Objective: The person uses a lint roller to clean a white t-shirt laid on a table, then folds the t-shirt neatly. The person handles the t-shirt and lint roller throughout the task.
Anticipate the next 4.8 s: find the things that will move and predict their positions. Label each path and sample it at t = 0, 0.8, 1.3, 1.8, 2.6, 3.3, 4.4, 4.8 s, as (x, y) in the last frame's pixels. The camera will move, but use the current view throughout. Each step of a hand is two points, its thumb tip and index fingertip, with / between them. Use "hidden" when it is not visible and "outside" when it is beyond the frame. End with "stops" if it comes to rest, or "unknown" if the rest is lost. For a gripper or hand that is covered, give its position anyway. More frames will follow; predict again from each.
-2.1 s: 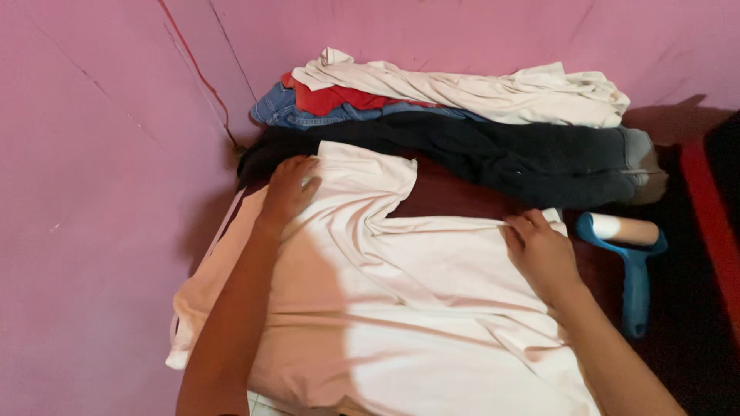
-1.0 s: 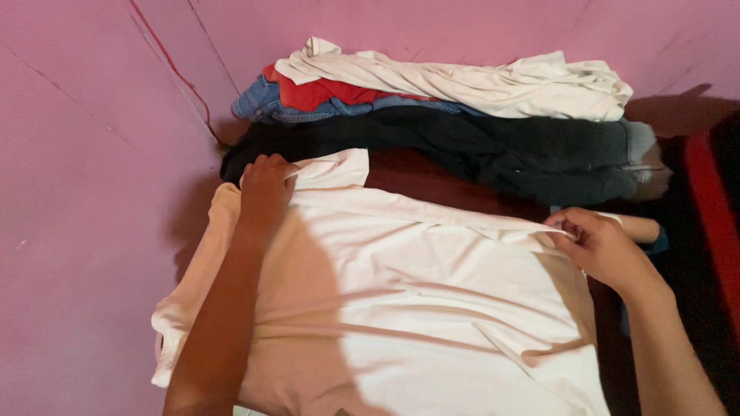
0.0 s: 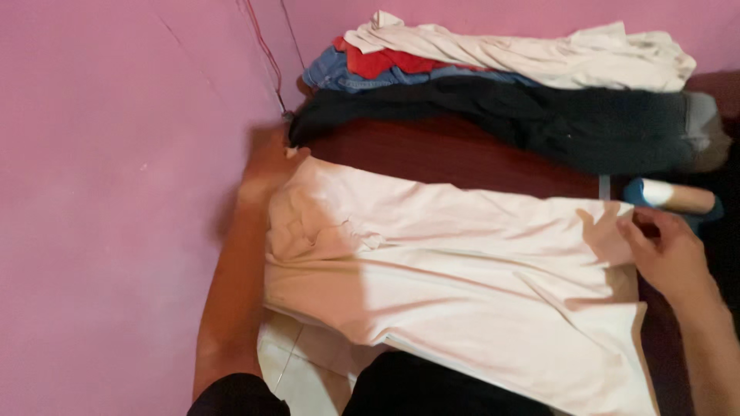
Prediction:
white t-shirt: (445, 272) (441, 261) (433, 263) (443, 265) (438, 251) (432, 252) (410, 225) (418, 225)
left hand: (304, 153)/(287, 123) (307, 122)/(291, 93) (503, 242)/(518, 223) (532, 212)/(537, 206) (627, 261)/(633, 245) (609, 274)/(638, 235) (343, 192)/(324, 164) (310, 166)/(294, 142)
right hand: (619, 221)/(637, 211) (627, 227)/(642, 218) (652, 230)/(658, 218) (633, 305)/(648, 289) (643, 360)/(672, 322) (667, 366)/(682, 342) (444, 184)/(447, 163) (461, 207)/(465, 182)

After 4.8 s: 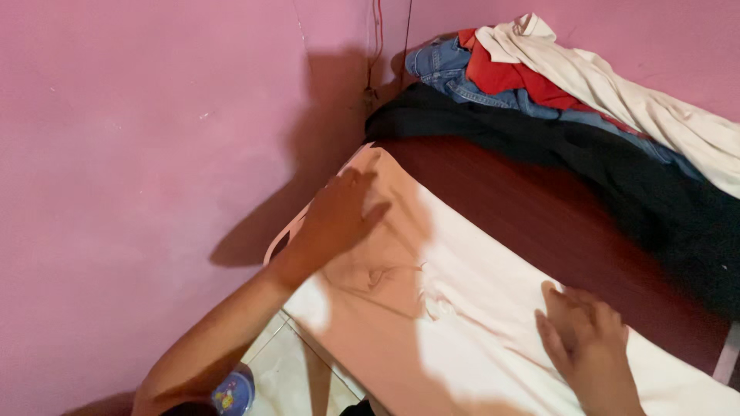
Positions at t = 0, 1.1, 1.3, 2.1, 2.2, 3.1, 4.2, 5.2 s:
white t-shirt: (486, 329) (489, 348) (491, 356) (499, 372) (499, 377) (479, 367) (493, 382) (485, 373)
left hand: (385, 208)/(377, 172) (453, 220)/(436, 179) (449, 210)/(435, 162) (435, 197)/(436, 163) (461, 244)/(466, 207) (418, 220)/(416, 180) outside/(612, 407) outside/(658, 362)
right hand: (541, 323)/(556, 294) (592, 304)/(606, 307) (610, 313)/(621, 318) outside/(718, 404) (614, 385)/(668, 357) outside outside outside/(729, 411)

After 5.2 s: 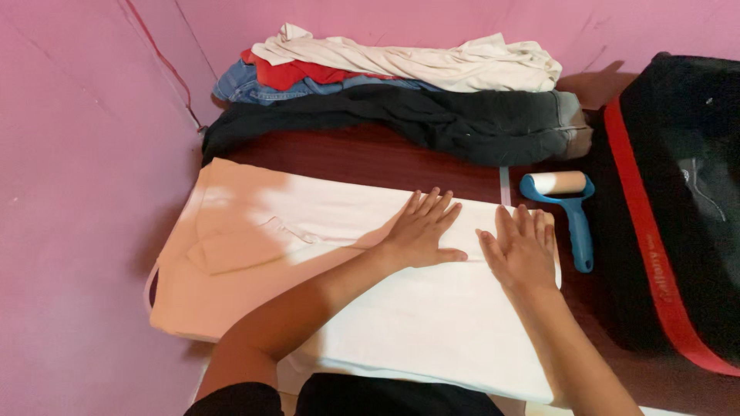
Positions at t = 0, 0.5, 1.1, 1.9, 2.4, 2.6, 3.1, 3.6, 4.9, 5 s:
white t-shirt: (364, 283) (366, 277) (333, 259) (352, 254) (356, 256) (345, 259) (352, 264) (353, 262) (339, 267) (346, 274)
left hand: (465, 259)/(457, 205) (324, 240)/(328, 221) (227, 230)/(229, 223) (245, 216)/(246, 202) (234, 199)/(237, 193) (233, 179)/(232, 161) (207, 202)/(211, 191) (195, 195)/(203, 181) (197, 220)/(198, 212) (197, 216)/(200, 206)
right hand: (481, 238)/(504, 211) (454, 231)/(475, 201) (254, 238)/(246, 199) (294, 214)/(294, 215) (299, 228)/(299, 217) (288, 228)/(289, 201) (298, 234)/(298, 201) (273, 202)/(282, 187) (257, 181)/(259, 176) (258, 182)/(261, 173)

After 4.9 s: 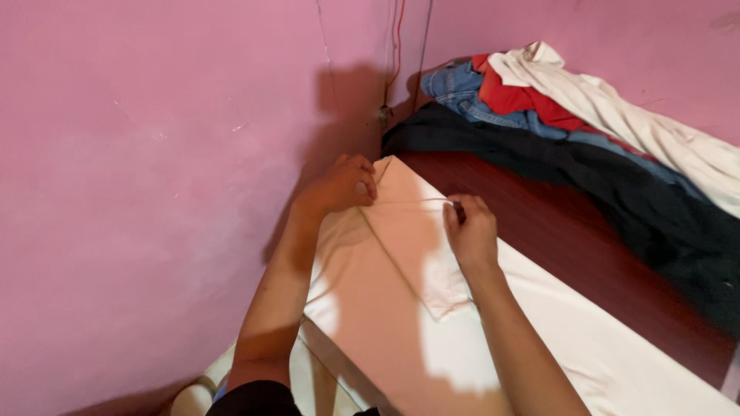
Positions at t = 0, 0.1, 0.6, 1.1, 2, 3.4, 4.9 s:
white t-shirt: (486, 341) (489, 353) (495, 368) (518, 376) (548, 389) (536, 338) (517, 295)
left hand: (368, 208)/(372, 201) (369, 204)/(375, 195) (456, 258)/(453, 215) (468, 240)/(464, 197) outside/(430, 379) (422, 218)/(444, 197) (334, 231)/(347, 221)
right hand: (447, 206)/(451, 201) (449, 209)/(455, 199) (580, 388)/(624, 351) (669, 401)/(716, 379) outside outside (474, 190)/(482, 183)

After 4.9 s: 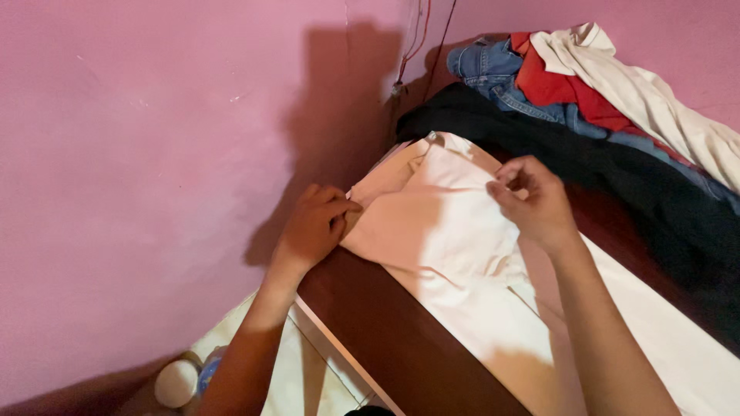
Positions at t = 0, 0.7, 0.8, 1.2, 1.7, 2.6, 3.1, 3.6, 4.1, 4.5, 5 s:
white t-shirt: (526, 300) (533, 314) (535, 314) (542, 316) (533, 312) (530, 324) (560, 328) (556, 333) (553, 324) (562, 330) (571, 337)
left hand: (342, 217)/(357, 208) (347, 219)/(348, 204) (348, 215)/(348, 202) (348, 219)/(347, 211) (341, 229)/(335, 226) (341, 227)/(351, 202) (435, 250)/(461, 244) (495, 287)/(506, 280) (505, 281)/(526, 270) (504, 280)/(519, 273) (584, 413)/(607, 371)
right hand: (491, 187)/(500, 181) (522, 202)/(535, 186) (525, 203)/(535, 187) (520, 207)/(534, 187) (510, 213)/(523, 195) (526, 222)/(533, 201) (592, 389)/(601, 373) outside outside outside outside

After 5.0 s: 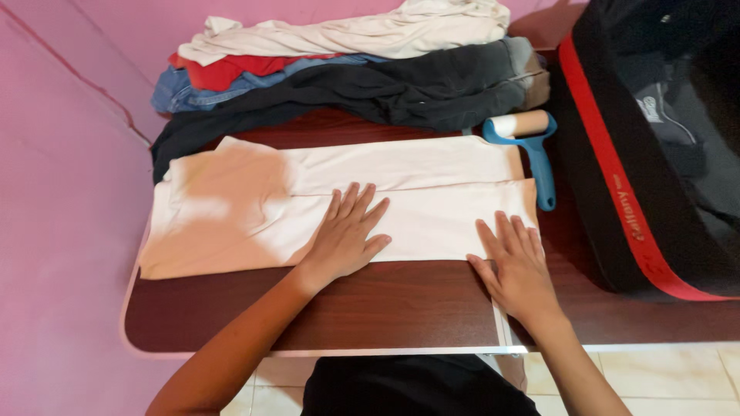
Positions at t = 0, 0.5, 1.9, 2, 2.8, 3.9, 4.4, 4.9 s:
white t-shirt: (341, 202) (341, 198) (294, 199) (287, 199) (271, 200) (272, 209) (288, 190) (332, 193)
left hand: (389, 237)/(386, 200) (275, 249)/(263, 214) (150, 244)/(143, 238) (153, 243)/(142, 243) (138, 242)/(132, 245) (136, 251)/(128, 253) (199, 235)/(189, 203) (241, 212)/(226, 192)
right hand: (470, 257)/(481, 220) (475, 247)/(478, 208) (243, 151)/(246, 133) (214, 152)/(217, 132) (202, 131)/(202, 124) (156, 215)/(140, 214) (238, 231)/(222, 202) (401, 202)/(400, 188)

